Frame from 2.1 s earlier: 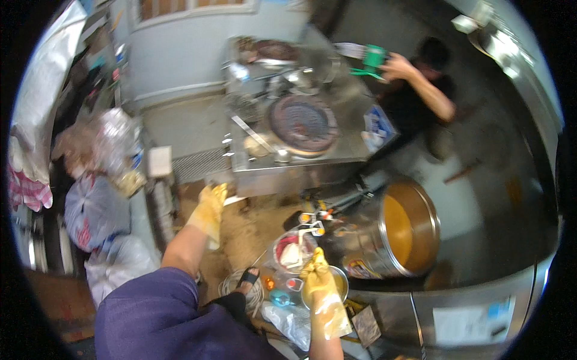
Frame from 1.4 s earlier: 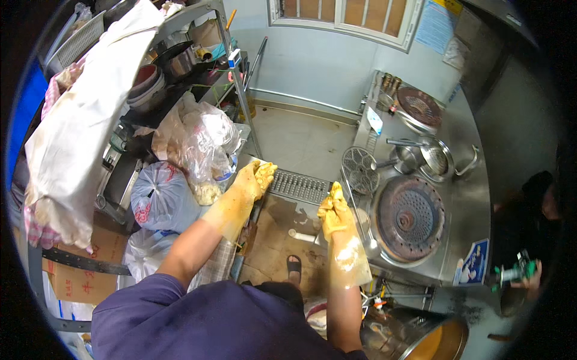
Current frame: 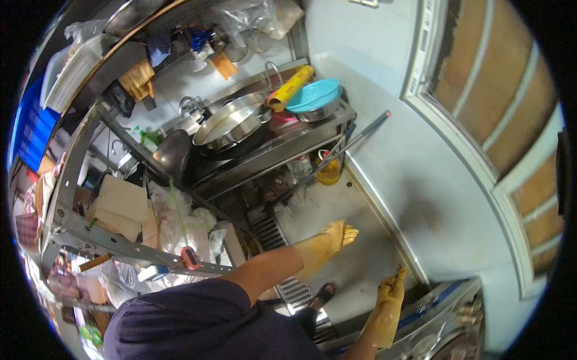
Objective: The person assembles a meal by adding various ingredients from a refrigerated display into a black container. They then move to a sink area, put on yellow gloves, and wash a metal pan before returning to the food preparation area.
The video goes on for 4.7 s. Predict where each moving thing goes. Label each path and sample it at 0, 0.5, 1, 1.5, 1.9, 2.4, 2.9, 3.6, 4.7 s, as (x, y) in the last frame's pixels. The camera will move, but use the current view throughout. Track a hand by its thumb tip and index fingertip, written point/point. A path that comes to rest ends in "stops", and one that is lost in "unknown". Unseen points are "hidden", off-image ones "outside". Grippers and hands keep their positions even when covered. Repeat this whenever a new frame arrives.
left hand: (341, 223)/(349, 228) (292, 156)/(303, 155) (229, 127)/(240, 123) (194, 138)/(200, 135) (196, 129)/(204, 124) (165, 128)/(173, 122) (145, 131)/(145, 131) (156, 128)/(161, 129) (127, 165)/(132, 162)
right hand: (404, 271)/(399, 272) (384, 183)/(379, 188) (309, 116)/(307, 116) (276, 88)/(275, 92) (257, 83)/(259, 86) (229, 83)/(227, 88) (218, 80)/(218, 84) (226, 95)/(221, 95) (161, 118)/(156, 120)

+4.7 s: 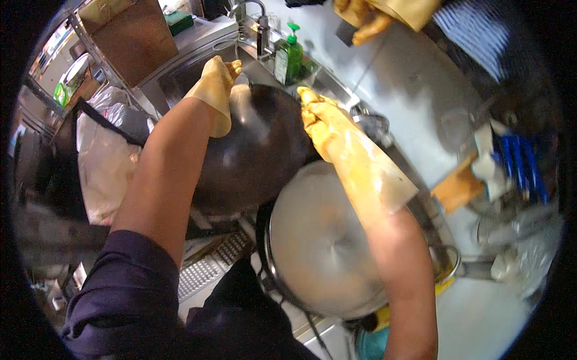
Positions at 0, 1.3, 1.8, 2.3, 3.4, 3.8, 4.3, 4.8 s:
left hand: (218, 58)/(230, 62) (218, 55)/(228, 56) (247, 60)/(245, 64) (229, 50)/(237, 51) (215, 49)/(219, 49) (239, 47)/(237, 47) (245, 44)/(248, 46) (246, 64)/(248, 58)
right hand: (308, 107)/(303, 93) (256, 49)/(244, 58) (235, 54)/(237, 58) (231, 48)/(225, 52) (251, 49)/(242, 50) (235, 57)/(230, 59) (234, 47)/(243, 47) (232, 50)/(235, 51)

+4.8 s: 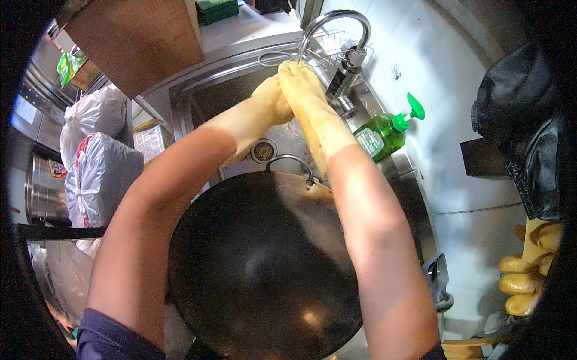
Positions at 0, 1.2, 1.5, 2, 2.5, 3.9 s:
left hand: (297, 96)/(302, 85) (251, 73)/(265, 68) (287, 71)/(292, 76) (261, 69)/(276, 69) (255, 65)/(273, 66) (292, 100)/(303, 81)
right hand: (280, 71)/(284, 69) (312, 74)/(284, 69) (285, 61)/(276, 71) (278, 81)/(279, 81) (288, 76)/(282, 91) (321, 106)/(320, 107)

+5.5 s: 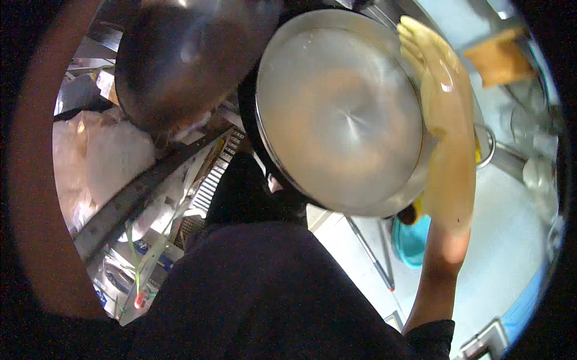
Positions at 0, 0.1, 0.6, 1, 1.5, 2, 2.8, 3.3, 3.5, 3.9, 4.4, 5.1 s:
right hand: (431, 36)/(414, 25) (453, 48)/(437, 37) (494, 97)/(486, 79) (444, 59)/(446, 48) (467, 55)/(442, 40) (440, 122)/(435, 79) (139, 279)/(142, 274) (117, 193)/(119, 197) (109, 176)/(112, 179) (65, 157)/(69, 159) (50, 104)/(54, 106) (53, 55)/(55, 58)

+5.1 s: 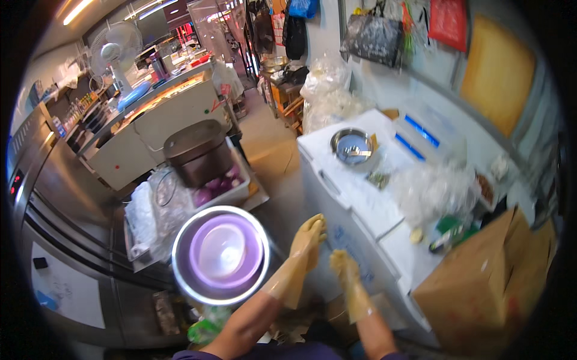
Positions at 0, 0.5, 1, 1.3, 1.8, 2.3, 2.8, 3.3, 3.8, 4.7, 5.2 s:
left hand: (321, 222)/(323, 217) (302, 151)/(304, 152) (286, 115)/(286, 116) (286, 112)/(288, 113) (283, 84)/(286, 86) (292, 67)/(298, 67) (285, 51)/(290, 50) (255, 58)/(253, 56) (212, 68)/(215, 69) (159, 112)/(156, 112) (136, 121)/(136, 123)
right hand: (344, 252)/(335, 254) (352, 163)/(341, 170) (318, 120)/(307, 125) (317, 105)/(309, 112) (306, 90)/(301, 98) (308, 72)/(306, 78) (300, 56)/(298, 59) (254, 59)/(256, 63) (212, 72)/(212, 74) (162, 102)/(161, 106) (139, 122)/(137, 124)

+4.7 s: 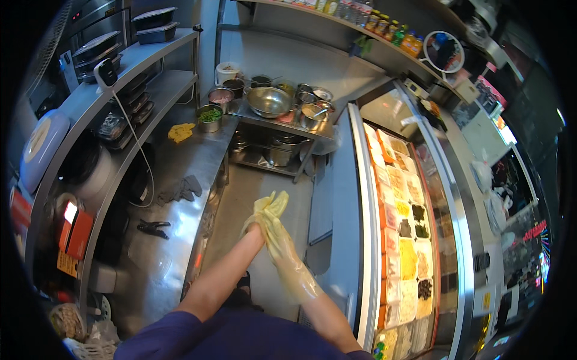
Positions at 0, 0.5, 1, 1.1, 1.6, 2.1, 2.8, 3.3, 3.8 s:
black food container: (431, 113) (431, 113) (431, 113) (431, 113) (431, 113) (431, 113) (429, 125) (343, 83) (272, 85)
left hand: (269, 205)/(276, 196) (283, 136)/(288, 135) (262, 109)/(265, 112) (258, 110)/(261, 114) (251, 97)/(250, 102) (240, 110)/(245, 110) (215, 100)/(219, 105) (221, 100)/(222, 102) (216, 127)/(217, 130)
right hand: (277, 221)/(269, 214) (275, 145)/(274, 140) (267, 106)/(263, 106) (267, 103)/(262, 102) (300, 101)/(290, 108) (383, 132)/(380, 132) (438, 134)/(435, 135) (356, 102)/(356, 99) (282, 98)/(282, 97)

